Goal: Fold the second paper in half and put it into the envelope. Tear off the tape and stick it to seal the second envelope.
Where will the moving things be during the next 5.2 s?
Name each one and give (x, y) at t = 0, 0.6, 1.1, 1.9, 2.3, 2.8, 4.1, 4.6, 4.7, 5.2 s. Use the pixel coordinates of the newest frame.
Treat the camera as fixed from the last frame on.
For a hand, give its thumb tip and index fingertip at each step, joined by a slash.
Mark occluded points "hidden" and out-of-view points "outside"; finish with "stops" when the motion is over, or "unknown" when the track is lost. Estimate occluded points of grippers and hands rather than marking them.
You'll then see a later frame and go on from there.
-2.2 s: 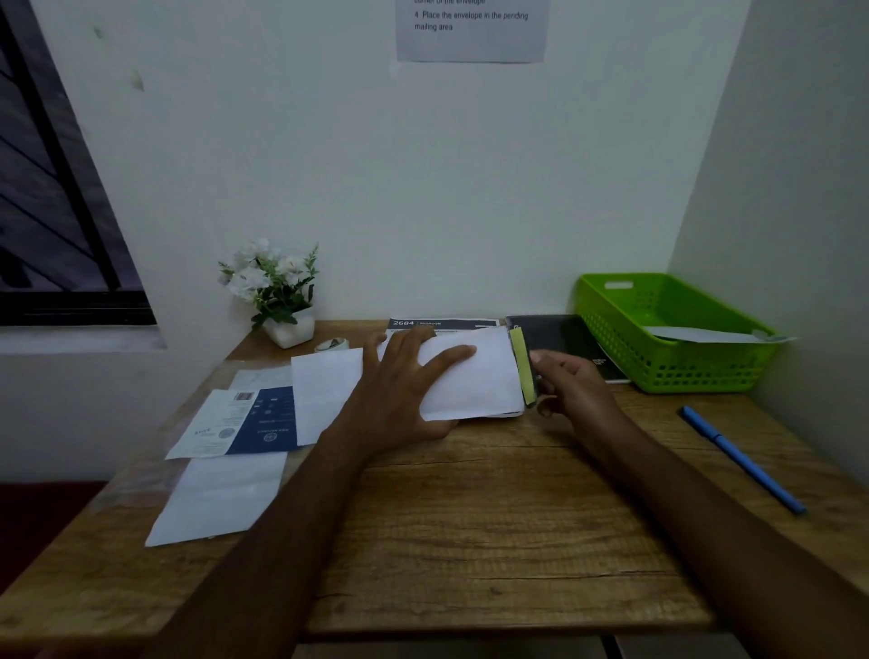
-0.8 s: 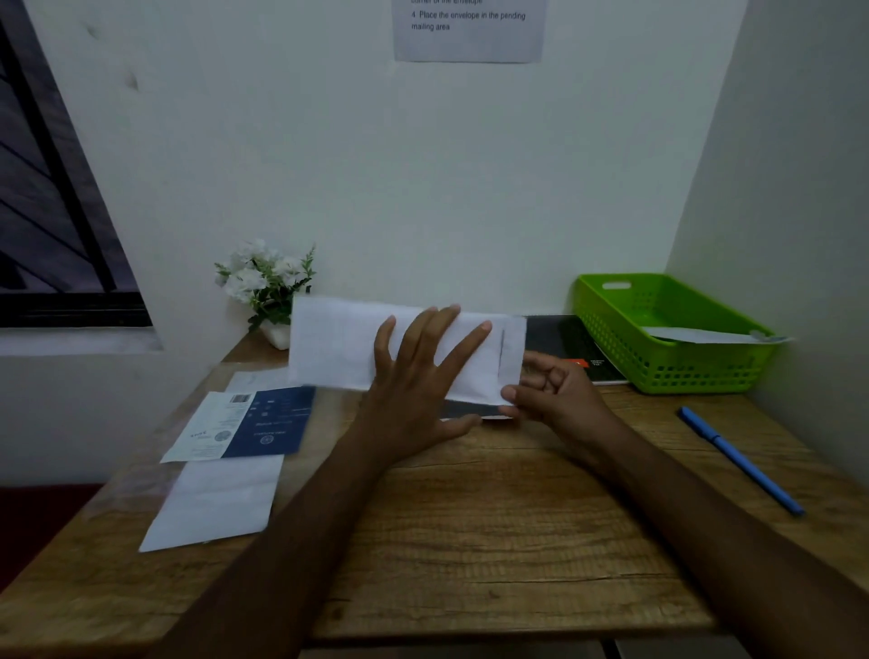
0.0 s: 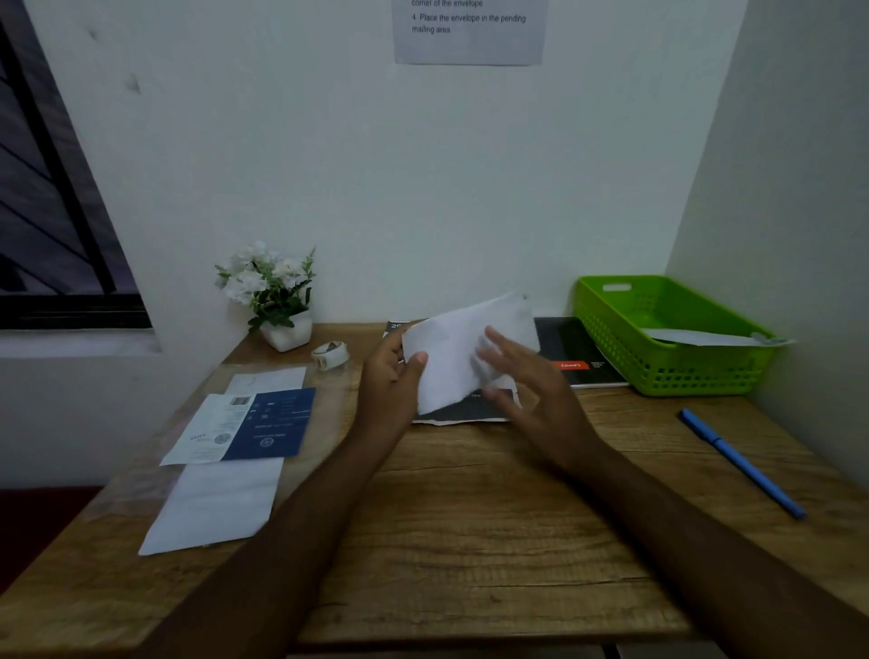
white envelope: (466, 352) (488, 384) (479, 467) (477, 474) stops
small white tape roll: (330, 355) (330, 355) (330, 355) (335, 354) (337, 354) (342, 341) (477, 391) (485, 398) (483, 400) (456, 378)
small yellow-green tape piece: hidden hidden hidden hidden hidden hidden (489, 380) (501, 379) (502, 377) (530, 349)
left hand: (419, 350)/(417, 324) (393, 358)/(398, 349) (387, 438)/(387, 429) (361, 366)/(357, 366) (354, 362)/(333, 341) (360, 351)/(342, 310) (481, 417)/(481, 372) (480, 432)/(491, 377) (477, 433)/(489, 377) (456, 404)/(454, 351)
right hand: (496, 379)/(494, 335) (591, 345)/(587, 334) (571, 428)/(560, 426) (569, 404)/(547, 415) (560, 405)/(537, 413) (544, 393)/(516, 392) (498, 383)/(500, 383) (514, 364)/(509, 374) (515, 362)/(509, 372) (543, 345)/(536, 354)

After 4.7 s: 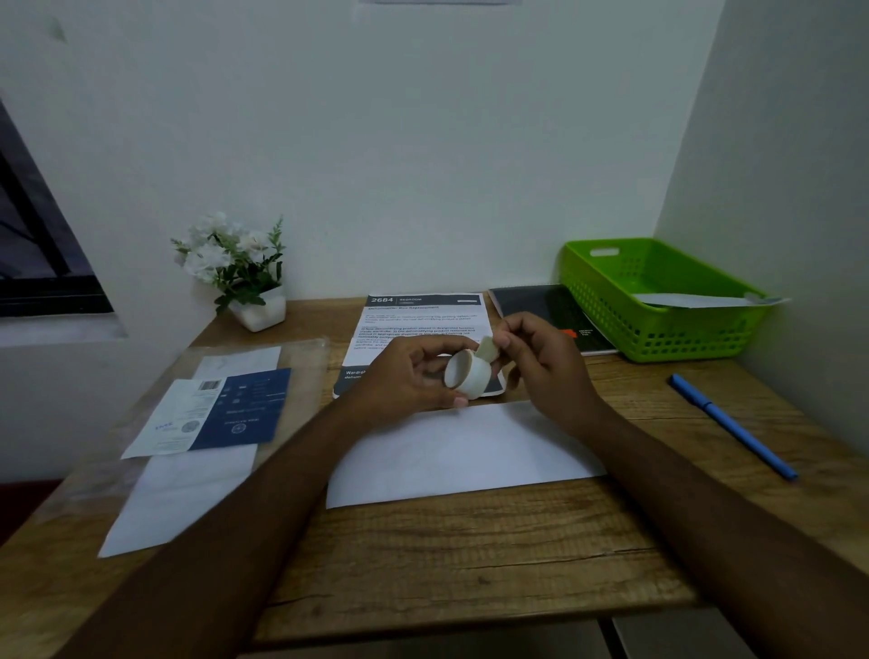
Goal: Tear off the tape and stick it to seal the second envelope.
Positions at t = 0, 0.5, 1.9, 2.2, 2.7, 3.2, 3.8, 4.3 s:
white envelope: (463, 452) (463, 452) (463, 452) (463, 452) (463, 452) (465, 452) (448, 452) (432, 440)
small white tape roll: (467, 374) (437, 352) (319, 337) stops
small yellow-green tape piece: (487, 349) (516, 318) (471, 364) (466, 351) (467, 362) (514, 329) (539, 327) (515, 355)
left hand: (462, 409)/(474, 349) (439, 380)/(436, 323) (460, 355)/(464, 352) (448, 340)/(458, 347) (455, 352)/(464, 358) (520, 400)/(511, 392) (520, 383)/(515, 385) (488, 345)/(489, 346)
right hand: (500, 332)/(494, 344) (530, 314)/(523, 323) (477, 370)/(476, 343) (482, 360)/(486, 325) (475, 367)/(472, 349) (522, 324)/(511, 318) (542, 322)/(538, 315) (517, 348)/(515, 332)

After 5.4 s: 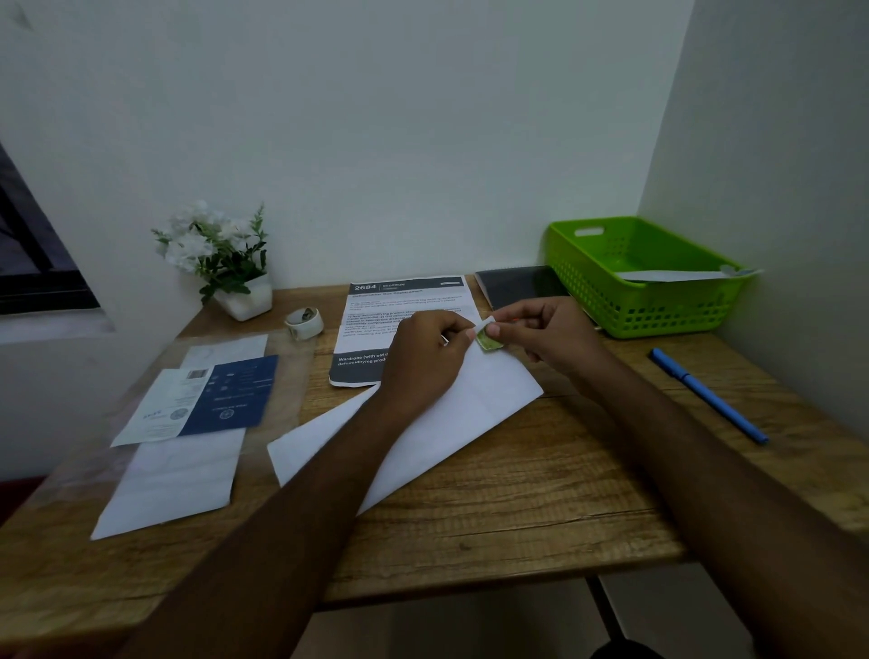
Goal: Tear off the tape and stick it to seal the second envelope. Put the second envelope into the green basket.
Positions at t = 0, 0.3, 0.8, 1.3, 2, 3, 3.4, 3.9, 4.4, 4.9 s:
white envelope: (417, 421) (417, 421) (417, 421) (418, 420) (416, 424) (441, 362) (491, 314) (561, 276) (676, 234) (666, 268)
small yellow-green tape piece: (489, 340) (491, 342) (489, 339) (487, 336) (488, 342) (531, 309) (583, 299) (650, 309) (746, 253) hidden
left hand: (469, 327)/(475, 329) (481, 327)/(477, 330) (476, 329)/(476, 330) (469, 327)/(475, 334) (493, 353)/(479, 345) (510, 347)/(508, 337) (545, 325)/(509, 302) (607, 343)/(548, 309) (716, 277)/(641, 235) (698, 271)/(638, 279)
right hand: (489, 329)/(491, 321) (490, 330)/(491, 325) (489, 332)/(491, 324) (489, 347)/(486, 331) (485, 343)/(484, 335) (528, 302)/(525, 298) (580, 299)/(588, 277) (653, 305)/(658, 274) (749, 248)/(756, 232) (732, 268)/(748, 267)

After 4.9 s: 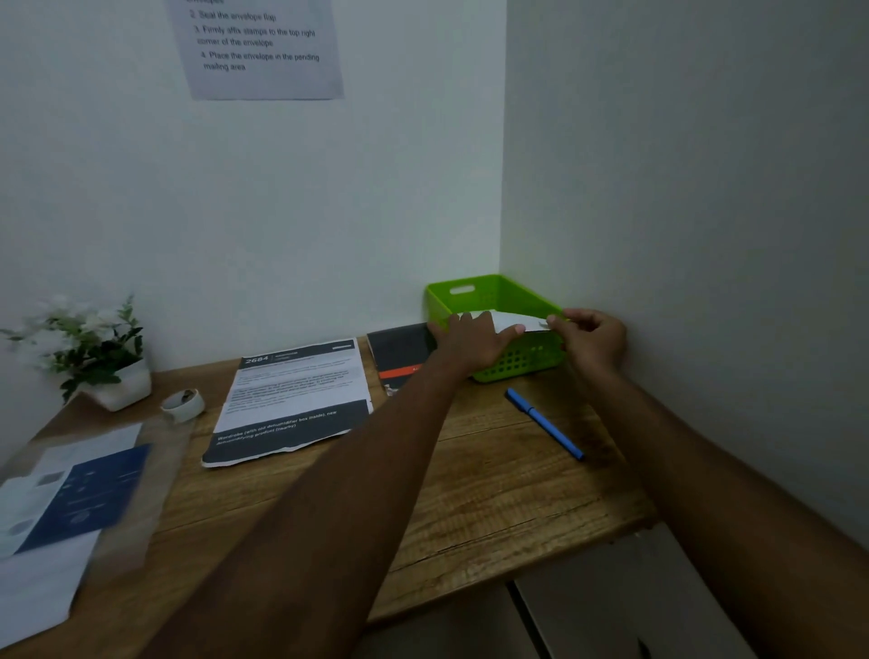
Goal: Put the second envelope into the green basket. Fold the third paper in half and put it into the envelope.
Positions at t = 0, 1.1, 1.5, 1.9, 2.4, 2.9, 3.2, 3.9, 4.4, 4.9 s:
printed paper with dark bands: (293, 398) (303, 397) (312, 453) (313, 484) (340, 474) (350, 487) (353, 483) (355, 510) (346, 508) (346, 509)
left hand: (520, 323)/(486, 331) (267, 462)/(278, 439) (264, 564)/(283, 514) (247, 624)/(276, 566) (250, 453)/(247, 439) (266, 445)/(246, 401) (261, 446)/(231, 387) (253, 455)/(257, 450) (274, 484)/(278, 443) (239, 489)/(238, 448)
right hand: (548, 317)/(562, 315) (307, 466)/(309, 435) (332, 554)/(319, 509) (321, 631)/(309, 559) (352, 426)/(350, 419) (347, 420)/(353, 377) (348, 420)/(343, 375) (326, 443)/(333, 440) (313, 464)/(310, 431) (353, 451)/(355, 417)

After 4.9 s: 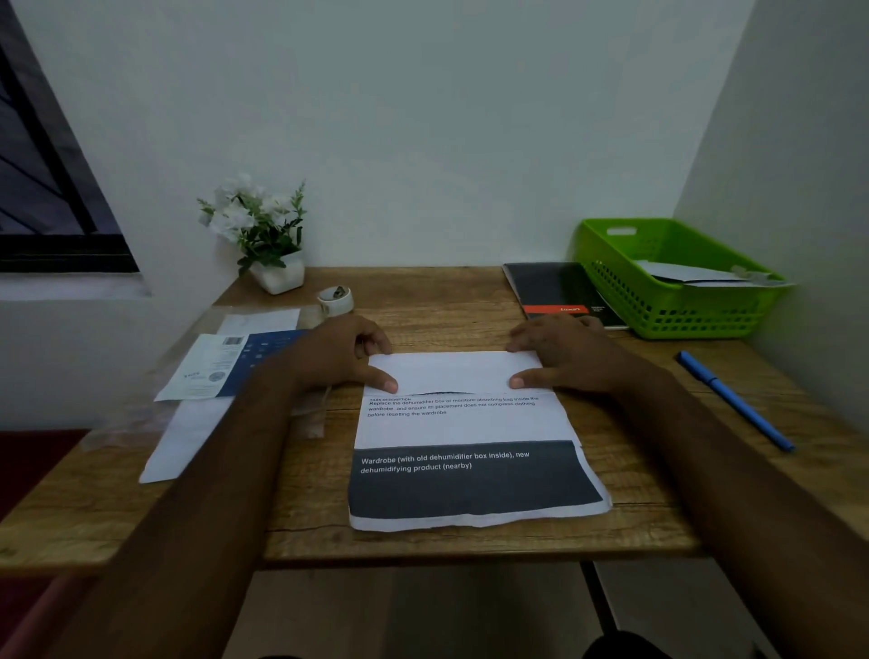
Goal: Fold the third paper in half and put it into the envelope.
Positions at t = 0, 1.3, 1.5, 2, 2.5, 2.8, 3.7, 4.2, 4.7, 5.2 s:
printed paper with dark bands: (467, 432) (470, 380) (466, 384) (455, 384) (443, 389) (443, 384) (462, 403) (467, 414) (458, 359) (458, 363)
left hand: (396, 389)/(394, 351) (393, 348)/(381, 342) (388, 352)/(381, 349) (354, 346)/(383, 358) (438, 384)/(438, 346) (411, 384)/(409, 347) (416, 406)/(416, 366) (425, 417)/(442, 363) (421, 351)/(421, 336) (434, 382)/(425, 366)
right hand: (509, 379)/(506, 346) (522, 341)/(515, 323) (517, 349)/(513, 339) (507, 369)/(509, 360) (453, 381)/(443, 354) (485, 378)/(479, 348) (503, 399)/(493, 358) (503, 411)/(486, 369) (499, 368)/(495, 327) (490, 374)/(494, 361)

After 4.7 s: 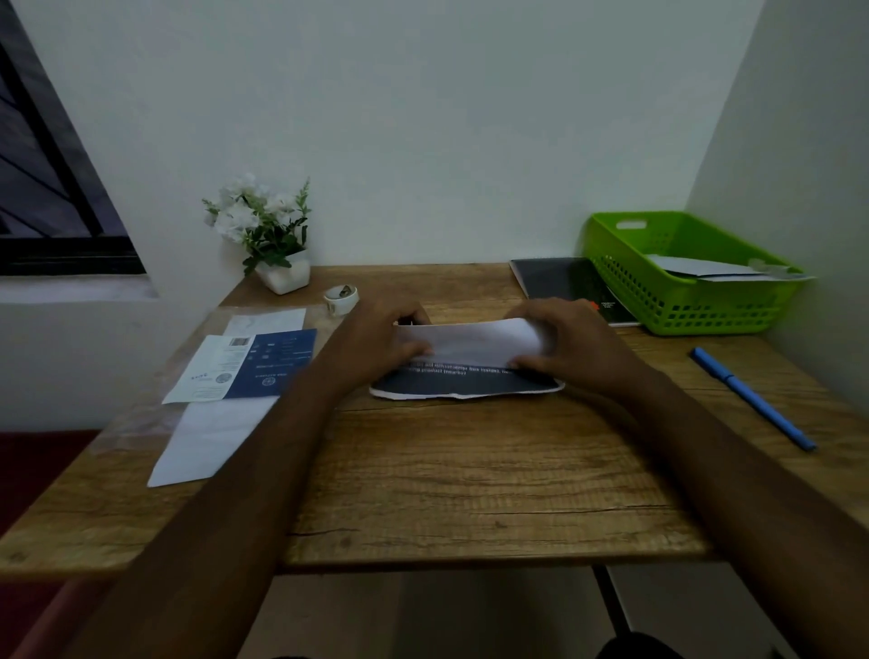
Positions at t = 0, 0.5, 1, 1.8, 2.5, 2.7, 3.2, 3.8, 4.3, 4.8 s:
printed paper with dark bands: (467, 359) (467, 362) (457, 365) (467, 379) (474, 382) (477, 388) stops
white envelope: (231, 404) (231, 404) (231, 404) (231, 404) (231, 404) (231, 404) (223, 411) (228, 480) (334, 389) (363, 324)
left hand: (429, 350)/(428, 335) (442, 382)/(433, 365) (447, 381)/(439, 361) (397, 381)/(407, 363) (382, 389)/(397, 380) (369, 417)/(370, 399) (205, 511)/(209, 473) (155, 630)/(180, 595) (251, 402)/(243, 373) (459, 341)/(425, 239)
right hand: (509, 367)/(504, 325) (500, 373)/(503, 360) (469, 376)/(458, 348) (533, 387)/(516, 358) (536, 383)/(527, 358) (451, 409)/(438, 386) (238, 491)/(234, 460) (244, 600)/(231, 573) (442, 410)/(439, 371) (498, 300)/(487, 305)

